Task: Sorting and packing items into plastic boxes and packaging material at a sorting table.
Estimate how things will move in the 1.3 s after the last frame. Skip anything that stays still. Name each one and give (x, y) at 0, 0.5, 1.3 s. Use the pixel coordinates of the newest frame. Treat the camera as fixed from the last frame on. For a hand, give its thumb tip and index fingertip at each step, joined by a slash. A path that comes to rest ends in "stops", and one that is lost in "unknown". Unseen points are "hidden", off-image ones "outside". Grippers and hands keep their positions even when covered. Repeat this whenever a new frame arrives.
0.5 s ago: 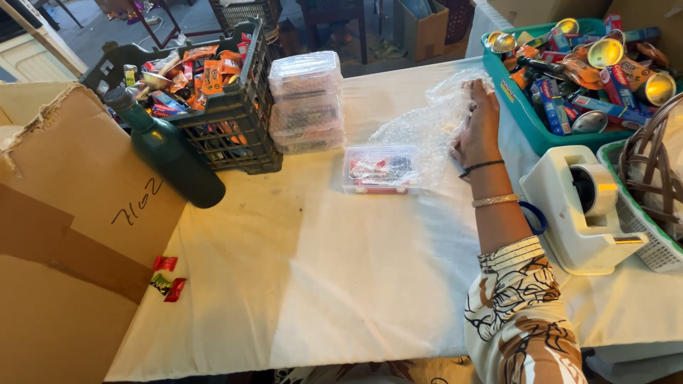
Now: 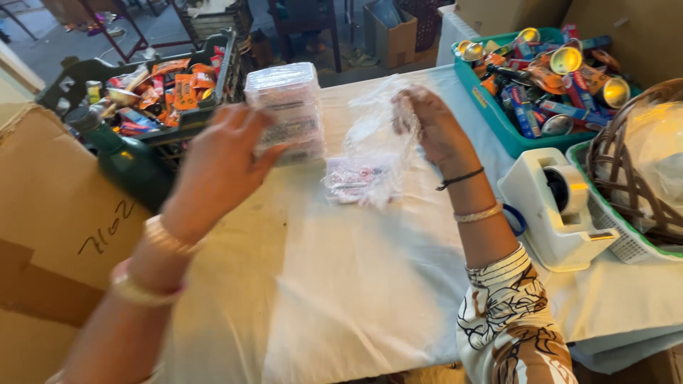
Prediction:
clear bubble wrap sheet: (382, 141) (329, 179) (342, 161)
left hand: (281, 149)/(265, 123) (329, 131)/(318, 127) (357, 128)/(346, 123)
right hand: (408, 99)/(398, 98) (394, 126)/(391, 120) (381, 126)/(378, 115)

